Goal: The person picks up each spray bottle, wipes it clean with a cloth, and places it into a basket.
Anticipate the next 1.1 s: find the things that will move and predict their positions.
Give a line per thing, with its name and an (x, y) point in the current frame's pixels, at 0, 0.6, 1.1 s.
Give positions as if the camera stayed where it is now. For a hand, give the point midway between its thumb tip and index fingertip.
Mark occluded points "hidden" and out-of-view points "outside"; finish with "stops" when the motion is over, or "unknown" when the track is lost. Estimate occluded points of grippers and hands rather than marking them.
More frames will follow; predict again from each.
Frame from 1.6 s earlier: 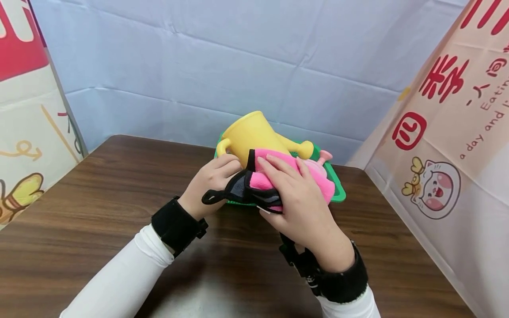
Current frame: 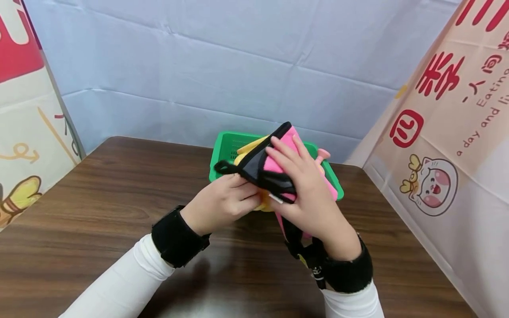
yellow toy watering can: (251, 152) (255, 150) (256, 137)
pink and black cloth: (277, 166) (303, 175) (304, 170)
left hand: (265, 197) (258, 184) (238, 155)
right hand: (273, 172) (304, 150) (315, 146)

